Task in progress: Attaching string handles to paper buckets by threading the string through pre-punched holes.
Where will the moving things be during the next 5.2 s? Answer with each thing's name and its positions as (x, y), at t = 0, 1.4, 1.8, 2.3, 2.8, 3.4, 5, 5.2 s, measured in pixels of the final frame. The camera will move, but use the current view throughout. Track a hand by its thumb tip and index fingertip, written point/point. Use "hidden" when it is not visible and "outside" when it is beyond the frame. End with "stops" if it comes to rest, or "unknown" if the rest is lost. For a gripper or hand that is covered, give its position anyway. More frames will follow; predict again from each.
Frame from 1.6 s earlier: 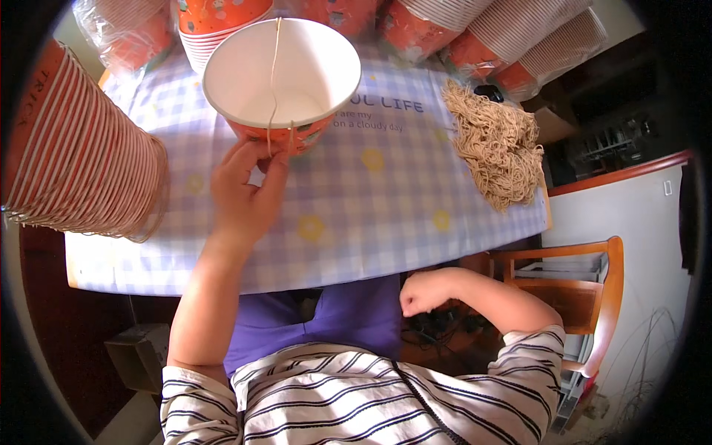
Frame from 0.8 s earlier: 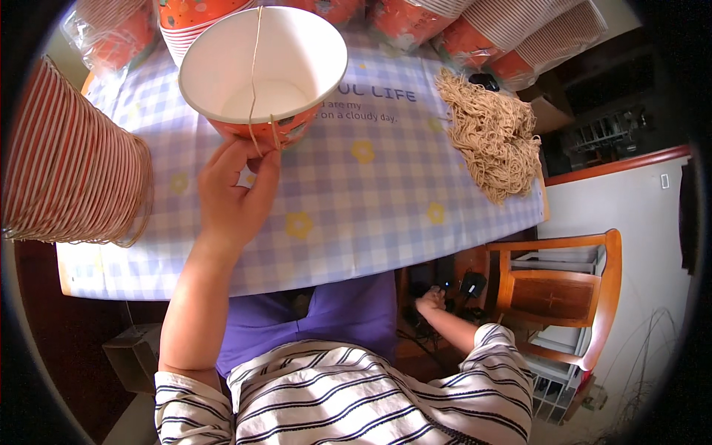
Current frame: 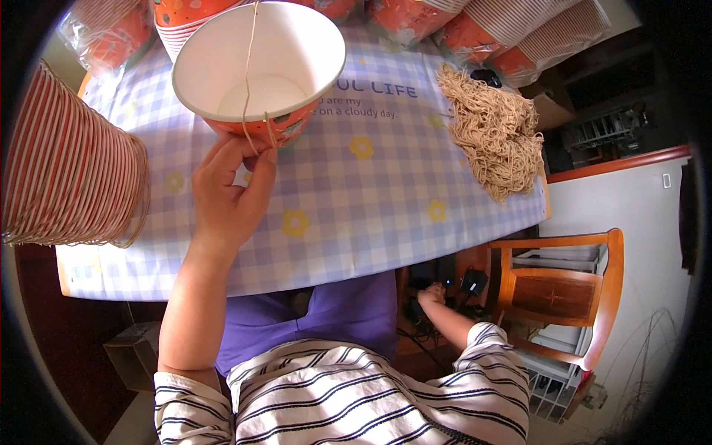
tan string handle: (247, 89) (248, 93) (252, 89) (263, 103) (258, 98) (256, 97) (226, 104) (226, 103)
left hand: (267, 151)/(264, 146) (264, 153)/(262, 149) (266, 154)/(267, 150) (269, 168)/(269, 166) (260, 166)/(264, 164) (259, 164)/(263, 161) (245, 171)/(231, 155) (262, 169)/(255, 146)
right hand: (417, 291)/(436, 284) (393, 261)/(392, 258) (314, 172)/(310, 169) (280, 156)/(274, 155) (275, 160)/(268, 150) (269, 162)/(269, 146) (282, 137)/(276, 134) (278, 140)/(268, 138)

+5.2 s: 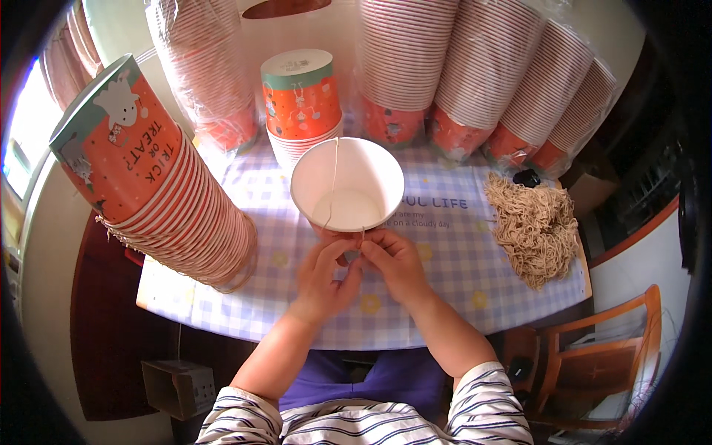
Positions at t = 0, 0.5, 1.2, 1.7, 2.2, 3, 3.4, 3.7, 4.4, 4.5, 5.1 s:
tan string handle: (330, 212) (329, 212) (330, 212) (325, 213) (325, 214) (325, 212) (328, 209) (324, 204) (336, 182) stops
right hand: (364, 242)/(357, 240) (361, 244)/(357, 240) (359, 248)/(355, 244) (361, 234)/(355, 238) (360, 231)/(355, 240) (362, 229)/(356, 240) (356, 239)/(352, 242) (352, 245)/(349, 246) stops

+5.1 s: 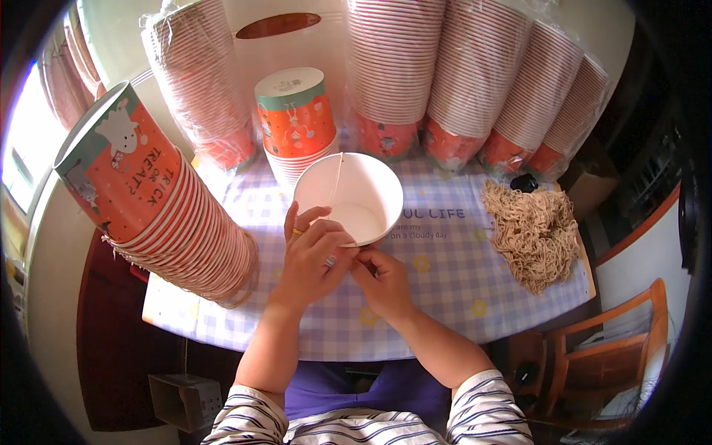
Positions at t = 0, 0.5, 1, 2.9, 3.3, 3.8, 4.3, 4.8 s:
tan string handle: (334, 200) (335, 204) (346, 188) hidden hidden hidden hidden hidden
left hand: (352, 247)/(350, 242) (328, 242)/(331, 220) (310, 227)/(314, 212) (342, 259)/(342, 250) (351, 253)/(348, 245) (350, 255)/(347, 249) (349, 253)/(347, 248) (342, 254)/(340, 243)
right hand: (351, 262)/(348, 261) (369, 251)/(369, 249) (351, 216)/(344, 212) (353, 273)/(358, 267) (355, 263)/(364, 264) (353, 263)/(358, 261) (356, 262)/(358, 259) (370, 256)/(370, 257)

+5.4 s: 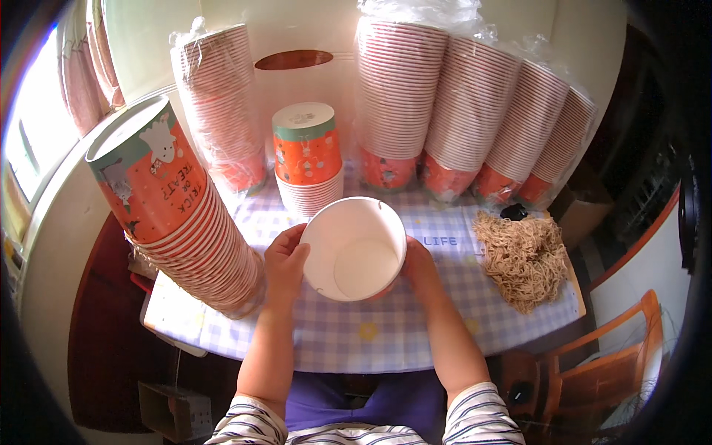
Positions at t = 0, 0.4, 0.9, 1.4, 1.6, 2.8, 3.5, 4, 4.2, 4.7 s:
orange paper bucket with string handle: (355, 249) (349, 254) (350, 239) (345, 226) (345, 228) (360, 234) (363, 235) (364, 234) (364, 231) (369, 227)
left hand: (306, 243)/(304, 224) (297, 233)/(294, 219) (287, 230)/(288, 218) (310, 239)/(318, 234) (315, 240)/(321, 237) (352, 272)/(345, 249) (354, 277)/(344, 243) (358, 273)/(338, 234) (365, 280)/(349, 234) (362, 276)/(363, 266)
right hand: (402, 239)/(392, 238) (394, 271)/(393, 231) (388, 266)/(396, 253) (386, 264)/(393, 258) (388, 263)/(398, 251) (365, 279)/(369, 274) (368, 278)/(371, 274) (369, 273)/(376, 267) (378, 262)/(385, 260) (379, 260)/(385, 257)

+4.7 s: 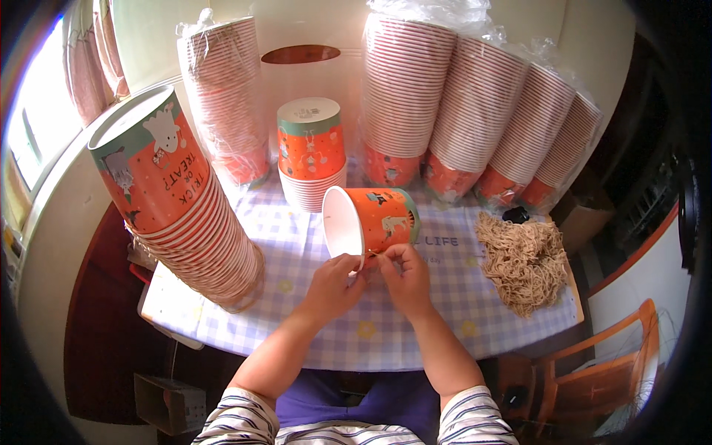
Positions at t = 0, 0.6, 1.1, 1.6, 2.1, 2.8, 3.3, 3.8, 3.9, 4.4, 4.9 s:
orange paper bucket with string handle: (370, 225) (358, 230) (344, 232) (373, 222) (371, 230) (368, 232) (375, 218) outside (187, 46) (165, 123) (170, 147)
tan string handle: hidden hidden hidden hidden hidden hidden hidden hidden hidden (139, 172) (152, 191)
left hand: (362, 274)/(364, 263) (335, 248)/(334, 243) (296, 231)/(302, 224) (315, 244)/(323, 227) (334, 250)/(339, 241) (338, 256)/(342, 247) (338, 256)/(341, 238) (357, 262)/(360, 251) (355, 258)/(358, 247) (363, 259)/(364, 250) (365, 260)/(366, 253)
right hand: (380, 258)/(386, 255) (387, 258)/(394, 253) (391, 254)/(398, 253) (427, 237)/(423, 240) (428, 236)/(424, 239) (425, 239)/(421, 241) (437, 237)/(433, 237) (391, 62)/(396, 56) (312, 14)/outside (190, 51)/(180, 59) (189, 80)/(182, 86)

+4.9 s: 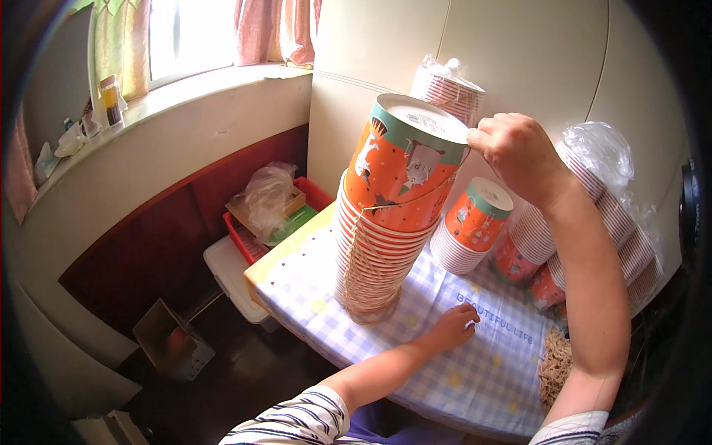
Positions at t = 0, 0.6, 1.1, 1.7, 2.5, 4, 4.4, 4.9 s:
tan string handle: (407, 200) (409, 204) (404, 198) (395, 234) hidden hidden hidden hidden
orange paper bucket with green base: (477, 214) (477, 214) (477, 214) (477, 214) (477, 214) (452, 281) stops
short stack of orange paper buckets: (461, 246) (461, 246) (461, 246) (461, 246) (461, 246) (461, 246) (472, 222) (477, 218)
left hand: (472, 326)/(476, 320) (471, 326)/(475, 320) (471, 326)/(474, 320) (470, 328)/(474, 321) (468, 328)/(472, 322) (479, 379)/(483, 372) (481, 372)/(483, 367) (478, 331)/(477, 324)
right hand: (488, 144)/(478, 142) (474, 153)/(476, 144) (469, 145)/(472, 139) (467, 156)/(465, 145) (490, 221)/(502, 202) (462, 297)/(468, 286) (495, 222)/(503, 210) (497, 208)/(504, 200)

